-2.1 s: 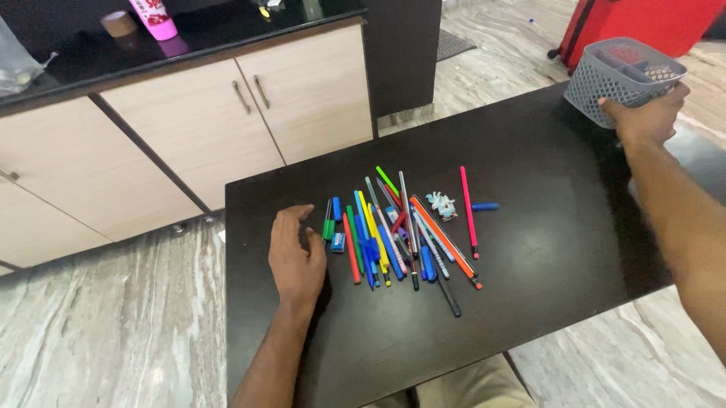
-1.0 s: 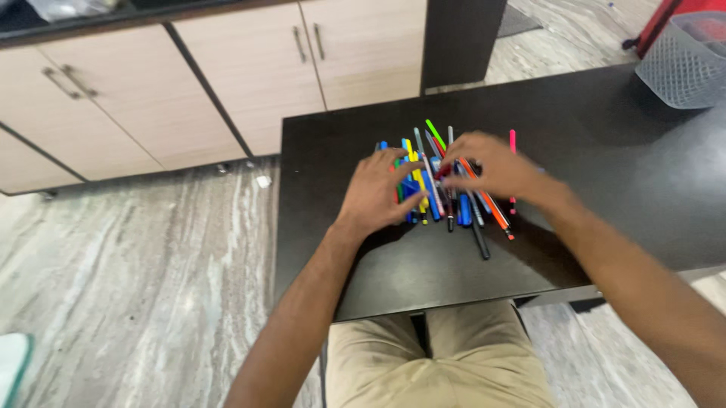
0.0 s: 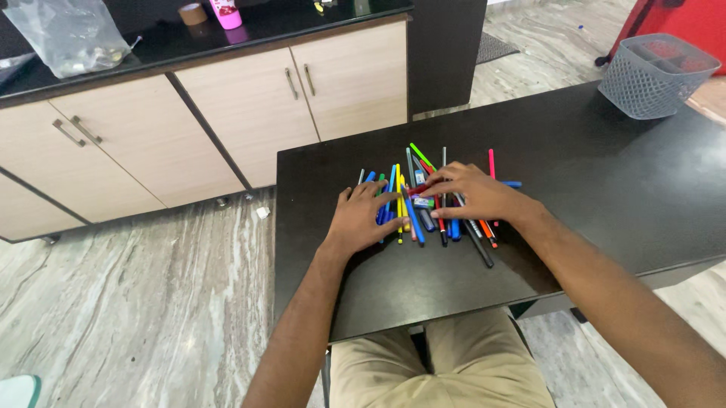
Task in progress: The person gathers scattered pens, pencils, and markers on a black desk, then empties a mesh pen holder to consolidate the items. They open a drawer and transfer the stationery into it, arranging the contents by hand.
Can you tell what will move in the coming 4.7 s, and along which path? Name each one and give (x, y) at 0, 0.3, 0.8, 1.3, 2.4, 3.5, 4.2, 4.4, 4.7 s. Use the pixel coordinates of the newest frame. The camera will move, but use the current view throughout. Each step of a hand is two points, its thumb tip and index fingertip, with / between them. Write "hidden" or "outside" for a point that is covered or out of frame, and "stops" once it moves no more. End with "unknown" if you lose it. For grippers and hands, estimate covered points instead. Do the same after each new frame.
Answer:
silver striped pencil: (446, 181) (446, 181) (448, 179) (441, 179) (453, 158) (461, 163) (466, 163) (463, 167) (462, 171)
left hand: (404, 223)/(394, 195) (396, 221)/(396, 196) (383, 201)/(380, 193) (388, 219)/(377, 185) (388, 223)/(385, 193) (387, 200)/(387, 191) stops
right hand: (437, 219)/(424, 198) (438, 214)/(425, 195) (442, 208)/(434, 192) (424, 228)/(407, 188) (463, 197)/(465, 179) (444, 183)/(439, 164) (464, 169)/(457, 158) stops

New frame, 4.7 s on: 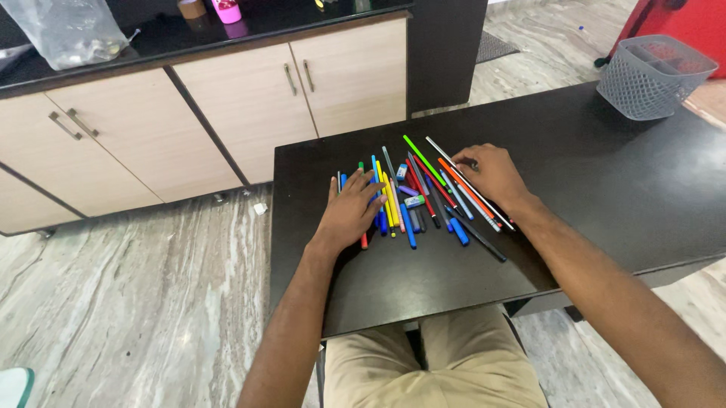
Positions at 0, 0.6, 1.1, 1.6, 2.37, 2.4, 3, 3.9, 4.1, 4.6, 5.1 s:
black desk drawer: hidden hidden hidden hidden (611, 294) (611, 294) (597, 303) (643, 344) (652, 353) (654, 360) (668, 377)
left hand: (381, 199)/(380, 185) (399, 205)/(400, 187) (395, 203)/(404, 193) (526, 242)/(536, 210) (557, 269)/(560, 242) stops
right hand: (457, 167)/(452, 159) (476, 145)/(473, 131) (524, 144)/(535, 121) (580, 223)/(591, 196) (638, 296)/(637, 296) (632, 300)/(631, 297) (604, 320)/(609, 298) outside/(663, 392) outside outside outside

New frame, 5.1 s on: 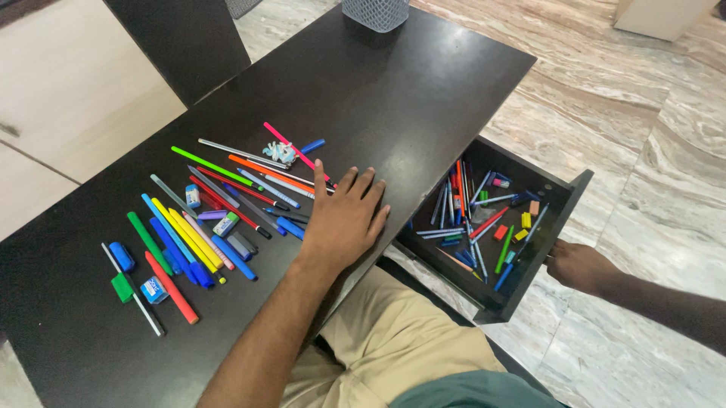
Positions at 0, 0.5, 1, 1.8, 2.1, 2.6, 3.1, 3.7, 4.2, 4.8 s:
red pencil with black end: hidden (430, 194) hidden hidden (460, 188) (476, 151) (358, 127) (265, 123) (317, 156) (333, 160)
left hand: (384, 209)/(379, 183) (383, 208)/(377, 181) (380, 206)/(374, 180) (388, 203)/(385, 177) (423, 183)/(421, 163) (418, 167)/(416, 159) (379, 147)/(371, 130) (250, 131)/(249, 120) (302, 156)/(308, 130) (302, 163)/(312, 130)
right hand: (552, 268)/(546, 259) (562, 267)/(558, 261) (483, 188)/(476, 185) (459, 210)/(445, 204) (462, 191)/(458, 186) (479, 154)/(474, 148) (375, 123)/(369, 116) (422, 123)/(419, 119) (484, 149)/(484, 149) (444, 194)/(439, 185)

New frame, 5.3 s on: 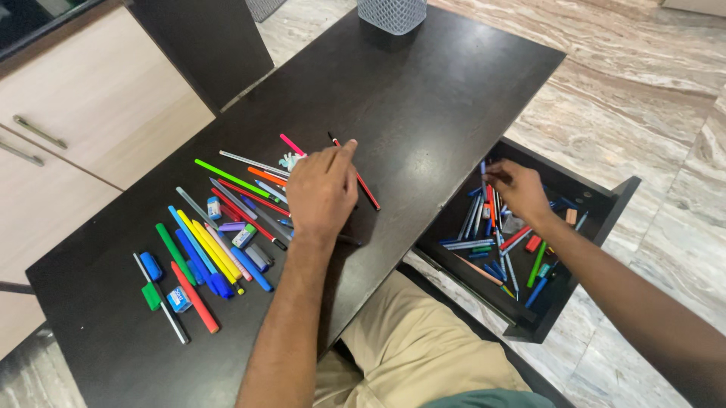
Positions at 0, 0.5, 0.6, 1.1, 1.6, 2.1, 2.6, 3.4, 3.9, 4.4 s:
pale blue pen with blue tip: (484, 181) (515, 178) (516, 179) (479, 162) (403, 166) (322, 166) (271, 197) hidden hidden hidden
left hand: (348, 163)/(352, 144) (368, 165)/(370, 149) (369, 166)/(372, 152) (396, 186)/(385, 170) (386, 161)/(389, 147) (307, 136)/(307, 161) (260, 179)/(258, 187) (287, 163)/(275, 179) (324, 153)/(310, 173) (342, 152)/(327, 171)
right hand: (490, 180)/(487, 171) (522, 166)/(526, 139) (525, 163)/(530, 139) (509, 162)/(515, 157) (438, 173)/(451, 166) (455, 177)/(453, 171) (525, 146)/(526, 152) (504, 227)/(485, 212) (484, 231)/(470, 224) (483, 217)/(479, 205)

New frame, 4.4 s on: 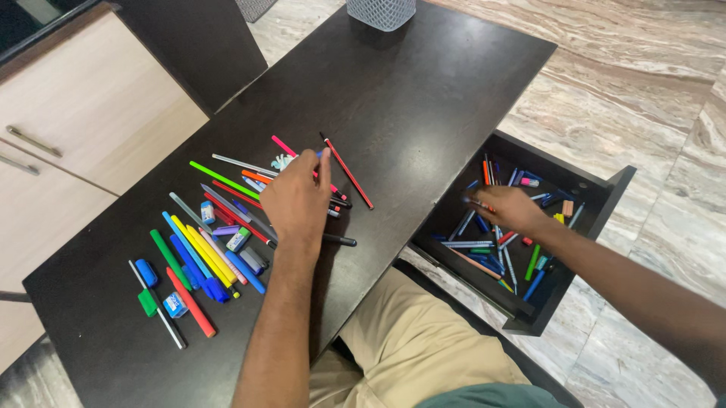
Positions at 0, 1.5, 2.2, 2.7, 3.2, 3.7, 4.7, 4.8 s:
white pen with light blue grip: (482, 205) (384, 148) (305, 167) (292, 190) hidden hidden (283, 189) (283, 189)
small red sharpener: hidden hidden hidden (486, 212) (486, 209) (522, 150) (369, 145) (358, 143)
left hand: (328, 152)/(314, 171) (368, 162)/(335, 132) (306, 162)/(241, 132) (289, 175)/(268, 157) (322, 164)/(307, 148) (329, 155)/(319, 163) (372, 156)/(359, 132) (359, 148)/(350, 129)
right hand: (475, 210)/(471, 198) (412, 161)/(408, 160) (503, 110)/(488, 128) (494, 182)/(498, 179) (481, 192)/(489, 190) (527, 151)/(523, 151) (390, 144)/(389, 140) (385, 139)/(379, 140)

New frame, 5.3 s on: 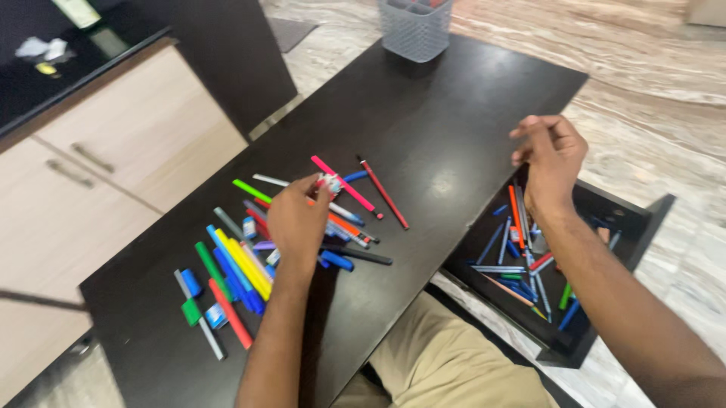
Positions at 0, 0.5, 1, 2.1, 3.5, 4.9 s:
small red sharpener: (312, 195) (321, 196) (330, 198) stops
small eraser in white, blue and red sleeve: (515, 235) (515, 235) (517, 235) (502, 163) (360, 189) hidden
bright orange pencil: (516, 215) (516, 215) (516, 215) (516, 215) (516, 215) (506, 135)
left hand: (327, 184)/(317, 174) (360, 184)/(356, 173) (447, 177)/(446, 169) (483, 187)/(471, 160) (373, 198)/(354, 180) (399, 178)/(390, 162)
right hand: (531, 118)/(526, 126) (520, 207)/(518, 204) (510, 240)/(510, 232) (518, 158)/(513, 153) (524, 211)/(520, 209) (508, 157)/(511, 152)

